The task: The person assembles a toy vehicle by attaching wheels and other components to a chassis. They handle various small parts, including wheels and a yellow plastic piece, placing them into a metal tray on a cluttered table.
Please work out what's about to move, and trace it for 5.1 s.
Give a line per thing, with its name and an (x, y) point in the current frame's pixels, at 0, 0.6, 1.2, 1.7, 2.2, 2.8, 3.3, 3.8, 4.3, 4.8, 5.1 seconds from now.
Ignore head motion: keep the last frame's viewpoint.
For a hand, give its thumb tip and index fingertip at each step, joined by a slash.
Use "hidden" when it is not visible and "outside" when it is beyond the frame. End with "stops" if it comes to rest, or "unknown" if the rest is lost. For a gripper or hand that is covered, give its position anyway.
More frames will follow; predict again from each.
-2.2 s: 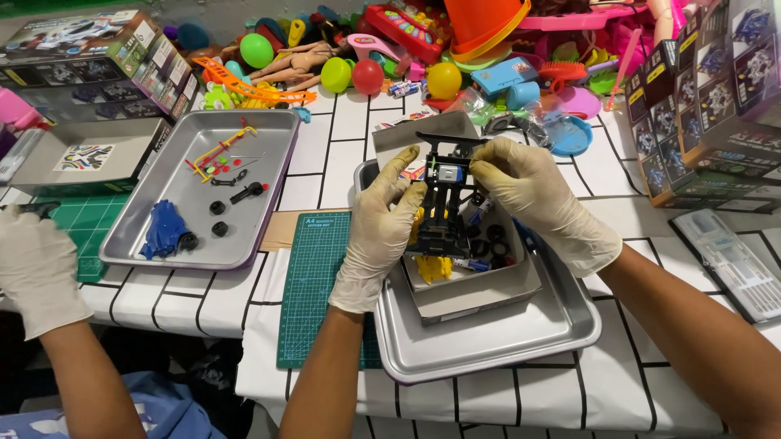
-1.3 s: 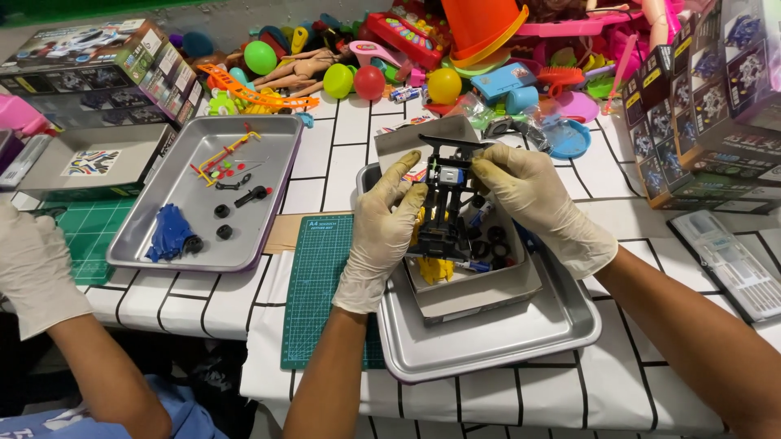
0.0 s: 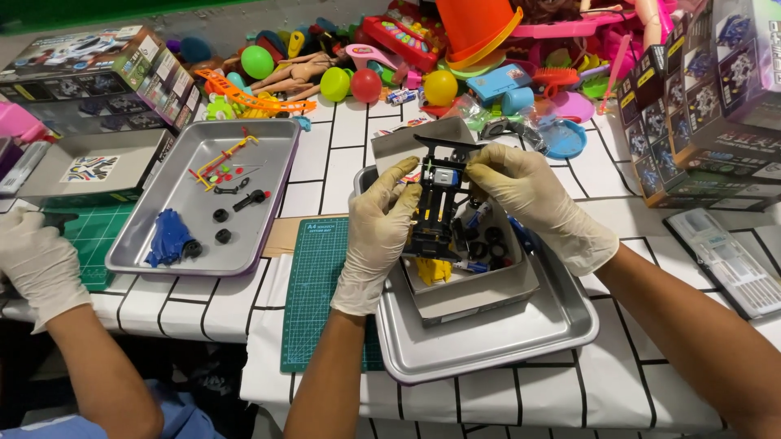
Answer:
left hand: (419, 186)/(416, 157) (427, 192)/(423, 169) (429, 188)/(423, 164) (429, 187)/(421, 157) (438, 200)/(425, 165) (432, 196)/(422, 162) (435, 199)/(423, 163) (429, 193)/(418, 159) (428, 190)/(418, 157) stops

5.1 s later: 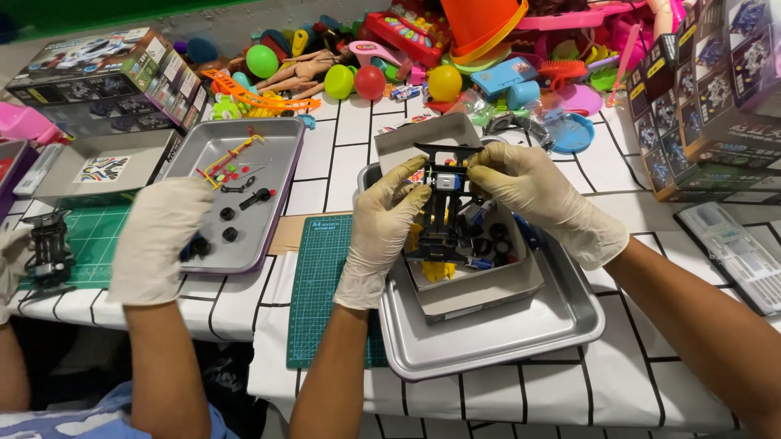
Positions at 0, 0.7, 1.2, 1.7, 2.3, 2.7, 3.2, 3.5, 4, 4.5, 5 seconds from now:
black toy car chassis with motor: (443, 202) (439, 202) (440, 202) (437, 201) (448, 214) (446, 214) (445, 213) (446, 214) (441, 212) (413, 198) (415, 203)
left hand: (428, 183)/(419, 154) (428, 184)/(417, 152) (428, 186)/(419, 154) (430, 186)/(420, 157) (434, 188)/(433, 171) (428, 185)/(426, 174) (426, 184)/(425, 176) (429, 184)/(429, 174) (447, 193)/(431, 162) (410, 176)/(395, 158) (415, 177)/(400, 156)
right hand: (462, 175)/(465, 177) (464, 171)/(465, 175) (462, 176)/(467, 177) (460, 178)/(463, 181) (467, 175)/(469, 180) (463, 175)/(462, 179) (463, 173)/(459, 175) (453, 188)/(457, 181) (452, 187)/(455, 177) (470, 197)/(466, 185) (462, 215)/(459, 202)

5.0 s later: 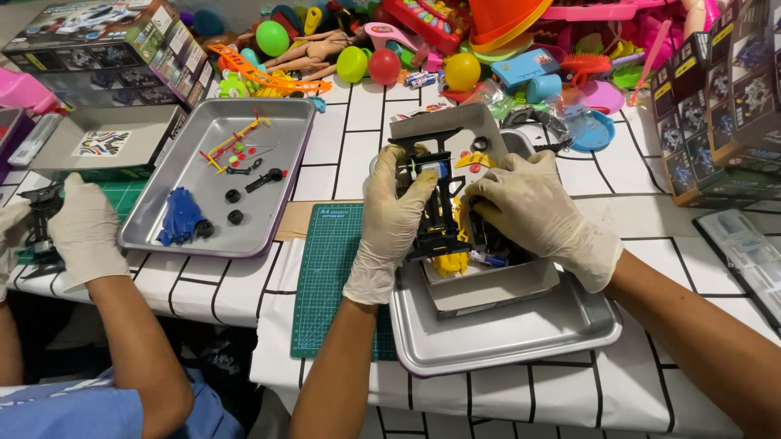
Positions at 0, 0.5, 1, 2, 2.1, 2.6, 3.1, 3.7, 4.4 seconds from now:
black toy car chassis with motor: (433, 194) (440, 194) (445, 197) (446, 198) stops
left hand: (435, 167)/(420, 144) (442, 177)/(431, 146) (450, 180)/(439, 148) (445, 181)/(434, 151) (444, 182)/(433, 151) (442, 186)/(432, 156) (446, 187)/(434, 156) (448, 186)/(438, 157) (453, 175)/(438, 145)
right hand: (477, 209)/(475, 196) (482, 170)/(473, 152) (481, 171)/(476, 152) (480, 169)/(479, 154) (478, 170)/(478, 154) (484, 166)/(489, 155) (482, 165)/(486, 154) (483, 167)/(487, 157) (484, 159)/(483, 151)

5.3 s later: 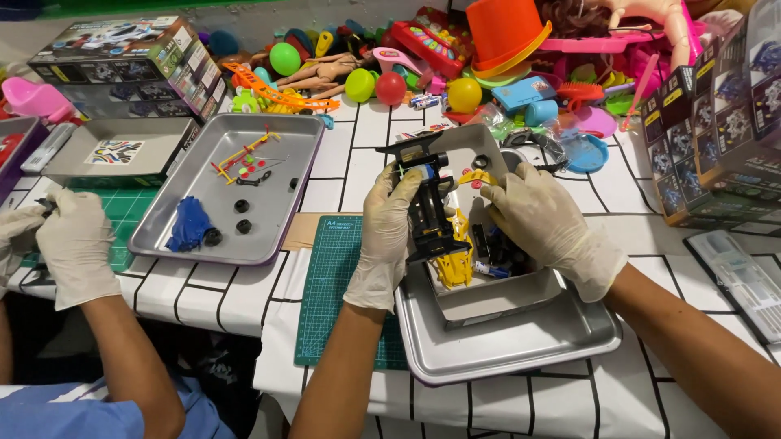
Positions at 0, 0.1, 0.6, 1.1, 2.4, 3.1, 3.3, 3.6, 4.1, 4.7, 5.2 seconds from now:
black toy car chassis with motor: (426, 198) (426, 199) (424, 201) (436, 196) (442, 187) (443, 188) (446, 186) (455, 190) (460, 194) (459, 191) (470, 198)
left hand: (430, 171)/(424, 157) (413, 167)/(420, 161) (392, 168)/(423, 161) (402, 171)/(415, 145) (476, 206)/(424, 157) (469, 205)/(427, 155) (469, 206)/(427, 152) (474, 209)/(441, 152) (472, 209)/(448, 153) (472, 202)/(450, 148) (471, 211)/(444, 144)
right hand: (492, 211)/(491, 193) (495, 203)/(492, 188) (493, 200)/(480, 194) (496, 191)/(484, 186) (476, 214)/(482, 198) (474, 214)/(479, 195) (476, 214)/(481, 196) (479, 221)/(488, 207) (480, 226)/(486, 214) (470, 223)/(485, 196) (466, 236)/(469, 154)

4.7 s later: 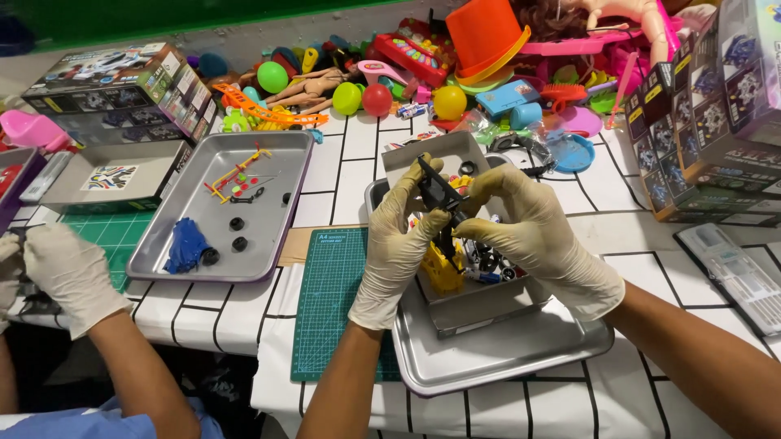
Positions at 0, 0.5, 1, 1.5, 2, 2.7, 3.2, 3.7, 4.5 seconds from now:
black toy car chassis with motor: (441, 199) (452, 205) (461, 212) (465, 205) stops
left hand: (453, 210)/(429, 157) (452, 218)/(424, 153) (450, 219)/(430, 152) (460, 242)/(442, 160) (468, 244)/(455, 166) (467, 237)/(455, 172) (470, 236)/(455, 171) (462, 225)/(449, 169) (456, 220)/(449, 171)
right hand: (454, 229)/(466, 202) (448, 243)/(449, 162) (448, 256)/(449, 169) (448, 239)/(460, 168) (455, 235)/(469, 166) (455, 232)/(470, 177) (458, 229)/(468, 162) (451, 232)/(462, 157) (449, 236)/(468, 145)

